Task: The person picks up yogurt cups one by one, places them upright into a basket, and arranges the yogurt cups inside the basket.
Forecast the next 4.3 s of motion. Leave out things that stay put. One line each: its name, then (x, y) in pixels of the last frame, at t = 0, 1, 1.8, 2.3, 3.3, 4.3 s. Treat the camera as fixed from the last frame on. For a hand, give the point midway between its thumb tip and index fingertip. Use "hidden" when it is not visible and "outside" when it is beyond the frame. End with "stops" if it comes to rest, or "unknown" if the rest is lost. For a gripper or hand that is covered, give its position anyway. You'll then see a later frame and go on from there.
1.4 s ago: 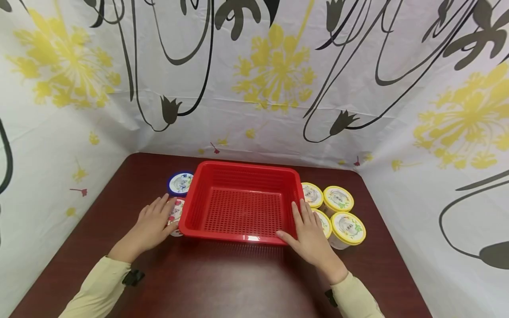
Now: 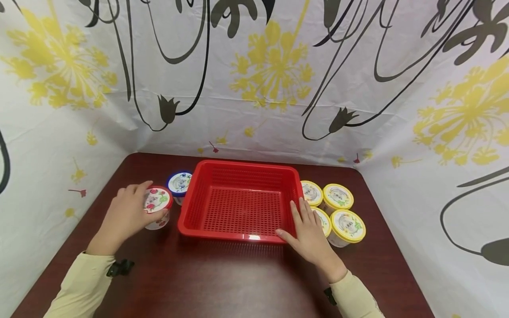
red-lidded yogurt cup: (157, 206) (189, 174) (219, 173) (221, 177) (222, 182) (222, 184)
left hand: (162, 199) (194, 170) (226, 169) (228, 174) (229, 178) (231, 180)

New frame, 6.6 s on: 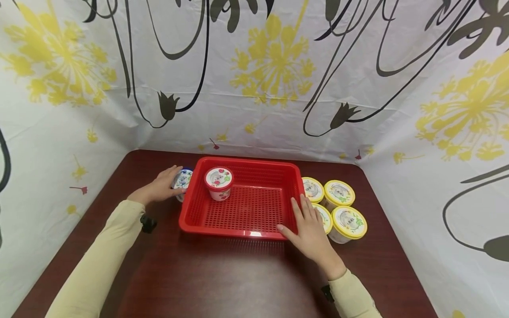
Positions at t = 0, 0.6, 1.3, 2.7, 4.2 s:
blue-lidded yogurt cup: (182, 184) (183, 183) (169, 180) (186, 163) (215, 161)
left hand: (188, 179) (188, 179) (177, 172) (191, 157) (221, 157)

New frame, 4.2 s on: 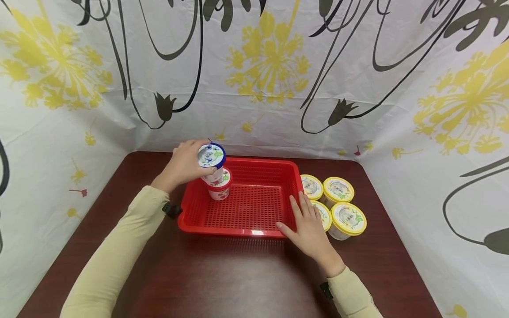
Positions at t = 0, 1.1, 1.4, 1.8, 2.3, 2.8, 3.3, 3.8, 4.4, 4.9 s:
blue-lidded yogurt cup: (211, 161) (240, 163) (244, 165) (247, 170) (248, 177) (249, 180) stops
left hand: (218, 156) (246, 159) (250, 161) (253, 166) (256, 173) (256, 177) stops

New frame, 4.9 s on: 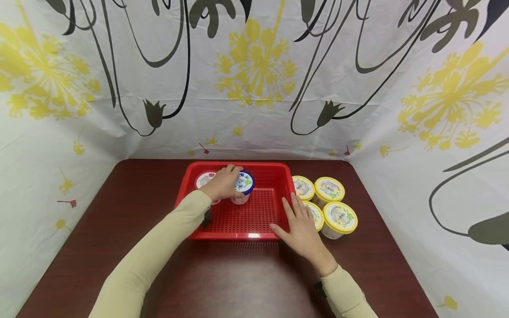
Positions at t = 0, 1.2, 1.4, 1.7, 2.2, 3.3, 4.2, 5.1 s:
yellow-lidded yogurt cup: (316, 217) (316, 217) (316, 217) (316, 217) (316, 217) (316, 217) (307, 220) (315, 230)
left hand: (248, 181) (206, 186) (199, 196) (195, 205) (197, 212) unknown

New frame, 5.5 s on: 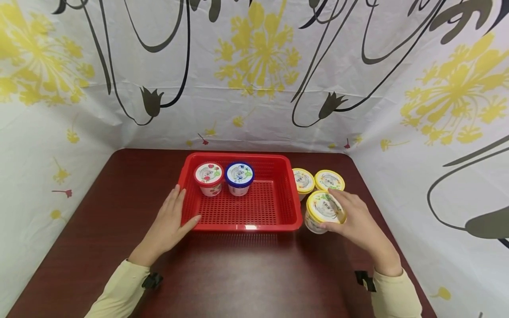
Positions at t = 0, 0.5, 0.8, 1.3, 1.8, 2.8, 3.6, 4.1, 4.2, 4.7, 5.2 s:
yellow-lidded yogurt cup: (322, 211) (316, 184) (299, 177) (282, 172) (274, 172) (269, 178) stops
right hand: (327, 209) (320, 182) (301, 175) (284, 170) (278, 168) (274, 173) (272, 175) (271, 174) (271, 174) (272, 173) (291, 163)

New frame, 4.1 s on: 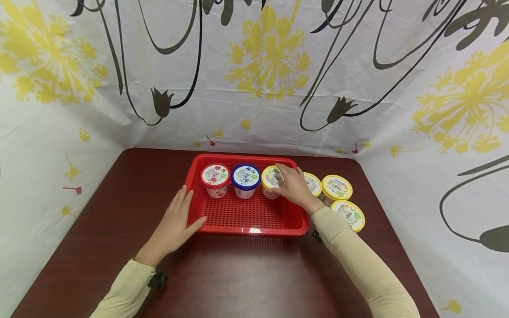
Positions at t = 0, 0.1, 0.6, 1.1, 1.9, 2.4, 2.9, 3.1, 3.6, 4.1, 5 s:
yellow-lidded yogurt cup: (314, 185) (314, 185) (314, 185) (314, 185) (314, 185) (310, 188) (311, 188) (312, 189) (313, 192) (317, 195) (325, 190)
right hand: (277, 177) (277, 177) (279, 176) (298, 167) (312, 182) (311, 183) (312, 183) (312, 184) (314, 186) (317, 186) (327, 179)

